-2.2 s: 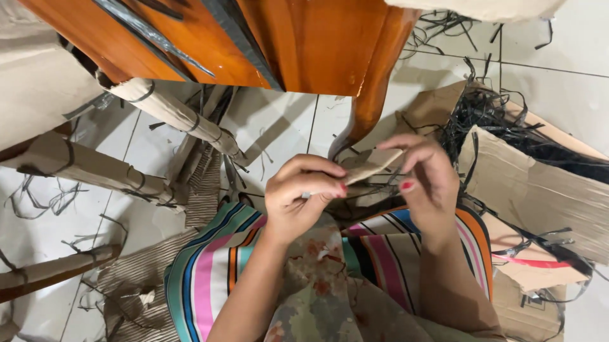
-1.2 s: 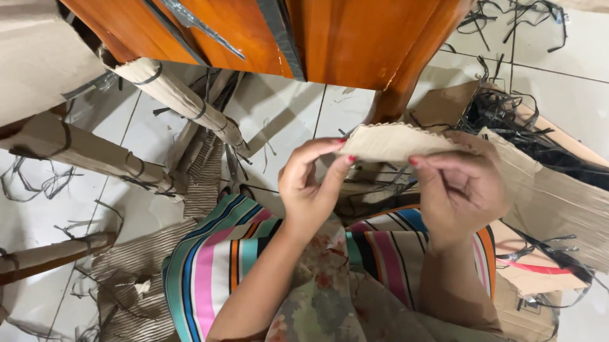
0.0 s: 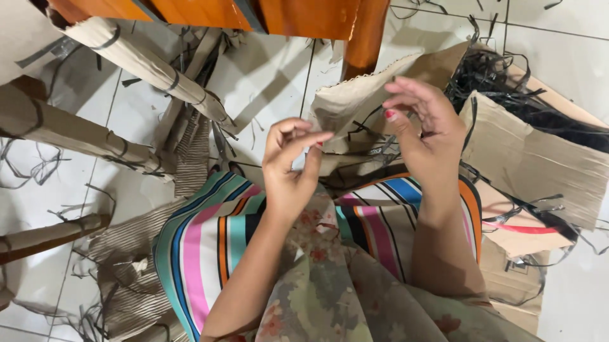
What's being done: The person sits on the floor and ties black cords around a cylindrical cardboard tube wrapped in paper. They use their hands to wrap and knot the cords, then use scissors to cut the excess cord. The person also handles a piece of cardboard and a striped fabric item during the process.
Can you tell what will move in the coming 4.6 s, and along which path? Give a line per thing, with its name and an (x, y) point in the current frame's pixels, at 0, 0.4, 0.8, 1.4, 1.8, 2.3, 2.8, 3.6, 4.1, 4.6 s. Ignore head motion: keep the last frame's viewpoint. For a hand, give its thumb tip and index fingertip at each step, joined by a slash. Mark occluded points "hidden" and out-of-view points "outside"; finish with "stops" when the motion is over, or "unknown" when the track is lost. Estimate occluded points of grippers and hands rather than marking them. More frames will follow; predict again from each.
brown corrugated cardboard sheet: (350, 105) (350, 105) (350, 105) (350, 105) (350, 105) (350, 105) (350, 105) (350, 105) (339, 94) (353, 85)
wide black plastic cord: hidden hidden hidden hidden (532, 106) (472, 69) (471, 95) (438, 67) (358, 59) (288, 51)
left hand: (316, 141)/(329, 133) (363, 163)/(382, 155) (411, 173)/(429, 151) (463, 185)/(485, 167) (446, 172)/(463, 152) (443, 163)/(434, 111) (408, 151)/(411, 157) (354, 122)/(321, 111) (338, 87)/(328, 75) (336, 63)/(328, 55)
right hand: (388, 110)/(398, 79) (378, 132)/(378, 111) (453, 153)/(451, 143) (467, 157)/(467, 142) (518, 137)/(521, 116) (463, 104)/(473, 58) (485, 102)/(495, 72) (437, 97)/(442, 87) (349, 84)/(377, 52) (356, 72)/(359, 41)

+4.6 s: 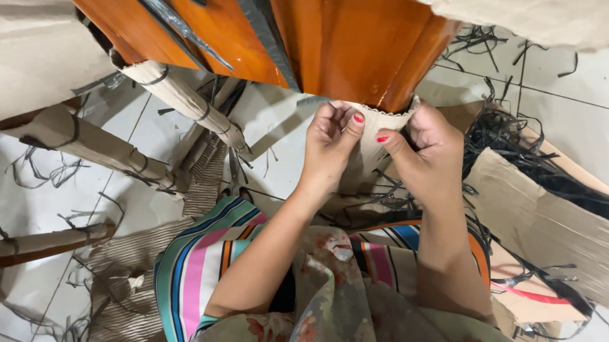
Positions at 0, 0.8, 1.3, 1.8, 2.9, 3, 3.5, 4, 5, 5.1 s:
brown corrugated cardboard sheet: (373, 135) (374, 136) (377, 130) (388, 126) (387, 119) (388, 118) (383, 118) (386, 130) stops
wide black plastic cord: (316, 101) (332, 108) (343, 114) (362, 158) (424, 137) (412, 145) (374, 157) (369, 146) (367, 124) (368, 126)
left hand: (359, 115)/(352, 106) (339, 101)/(341, 103) (337, 116)/(330, 121) (378, 147)/(377, 151) (393, 134)/(402, 129) (391, 134)/(400, 127) (369, 174)/(392, 143) (369, 146)/(369, 147) (364, 135)/(345, 129) (360, 135)/(344, 134)
right hand: (380, 130)/(385, 102) (381, 126)/(385, 109) (383, 127)/(387, 107) (406, 136)/(412, 123) (458, 169)/(445, 184) (424, 197)/(398, 195) (376, 181)/(365, 174) (395, 142)/(389, 145) (401, 150)/(381, 128) (396, 152)/(383, 141)

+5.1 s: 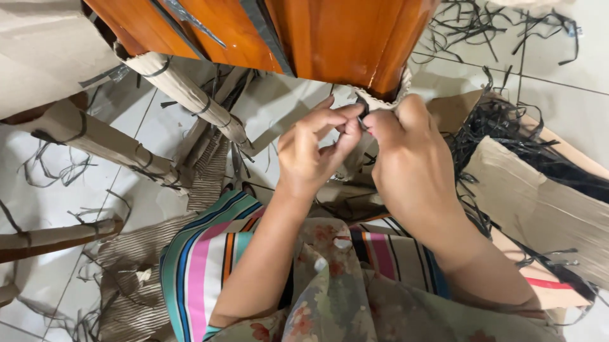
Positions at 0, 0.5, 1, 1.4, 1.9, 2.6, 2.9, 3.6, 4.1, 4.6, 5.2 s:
wide black plastic cord: (363, 110) (364, 123) (358, 112) (364, 113) (392, 125) (385, 123) (376, 120) (384, 126) (379, 126) (378, 124) (362, 116)
left hand: (355, 119)/(339, 117) (358, 133)/(360, 125) (327, 101)/(343, 112) (346, 118)/(345, 109) (390, 126)/(387, 112) (382, 130)/(382, 124) (371, 129)/(376, 121) (365, 154)/(372, 124) (368, 139)/(340, 99) (367, 131)/(349, 119) (336, 171)/(316, 137)
right hand: (393, 137)/(378, 126) (380, 125)/(369, 118) (399, 111)/(396, 123) (401, 106)/(405, 107) (411, 115)/(413, 117) (393, 125)/(392, 127) (385, 127)/(389, 124) (387, 140)/(385, 129) (391, 128)/(385, 126) (379, 134)/(384, 133) (379, 153)/(380, 141)

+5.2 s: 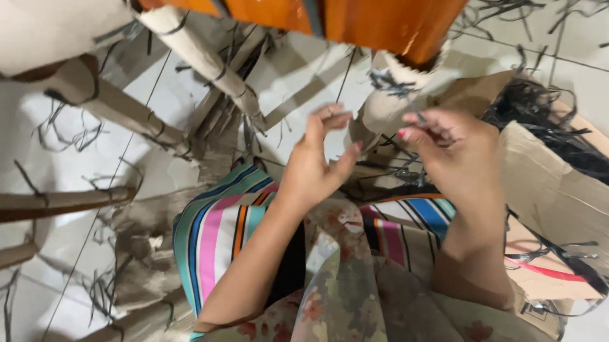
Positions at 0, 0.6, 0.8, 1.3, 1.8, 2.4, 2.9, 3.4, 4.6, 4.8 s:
thin black plastic cord: hidden (323, 190) (323, 190) (323, 190) (314, 194) (346, 127) (329, 133) (340, 126) (432, 117) (395, 130)
left hand: (356, 148)/(337, 111) (339, 231)/(336, 231) (329, 237)/(334, 232) (333, 261)/(333, 263) (336, 263)/(337, 262) (327, 209)/(322, 199) (337, 178)/(336, 176) (346, 184)/(350, 177) (371, 138)/(361, 109) (368, 123)/(366, 111)
right hand: (403, 131)/(406, 118) (385, 184)/(381, 180) (418, 185)/(412, 180) (345, 194)/(342, 191) (327, 196)/(326, 195) (344, 141)/(347, 145) (344, 142)/(346, 141) (362, 172)/(361, 167) (441, 136)/(440, 137) (401, 125)/(400, 117)

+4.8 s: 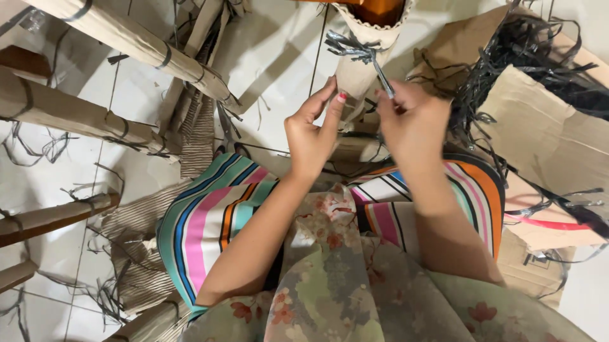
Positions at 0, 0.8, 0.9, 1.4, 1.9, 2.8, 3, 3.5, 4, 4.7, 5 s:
thin black plastic cord: (369, 103) (312, 61) (316, 61) (334, 94) (371, 111) (354, 108) (354, 110) (351, 111) (352, 107) (342, 110) (338, 106)
left hand: (341, 96)/(336, 82) (331, 72)/(320, 56) (337, 73)/(324, 40) (336, 98)/(333, 91) (351, 104)/(365, 98) (351, 108)/(355, 107) (352, 113)/(356, 108) (348, 121)/(351, 125) (347, 120)/(351, 125) (324, 100)/(339, 108) (312, 95)/(332, 104)
right hand: (379, 93)/(376, 83) (339, 93)/(343, 86) (344, 92)/(348, 71) (346, 98)/(365, 105) (362, 123)/(355, 127) (359, 115)/(361, 112) (358, 104)/(358, 100) (361, 110)/(353, 106) (376, 89)/(361, 111) (353, 122)/(351, 124) (345, 125)/(348, 146)

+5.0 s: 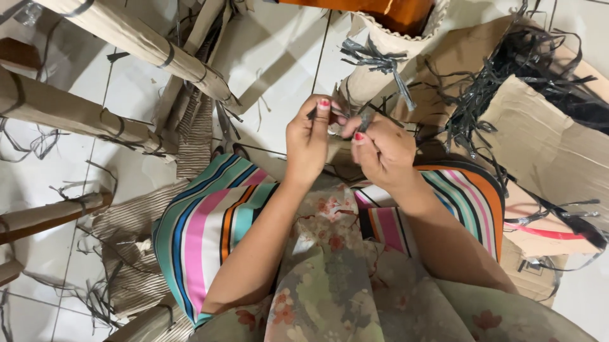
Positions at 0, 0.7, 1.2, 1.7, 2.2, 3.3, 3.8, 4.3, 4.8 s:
thin black plastic cord: (350, 114) (353, 98) (365, 101) (367, 114) (366, 109) (364, 109) stops
left hand: (323, 101)/(343, 111) (300, 80)/(314, 103) (354, 107)/(358, 102) (366, 111)/(363, 101) (365, 112)/(361, 102) (364, 107)/(364, 103) (361, 107)/(364, 105) (360, 113)/(361, 109) (360, 113)/(360, 109)
right hand: (356, 133)/(357, 154) (384, 101)/(393, 109) (383, 104)/(393, 119) (366, 127)/(370, 144) (340, 143)/(357, 159) (362, 111)/(366, 106) (363, 114)/(364, 110) (367, 116)/(363, 105) (370, 104)/(373, 99)

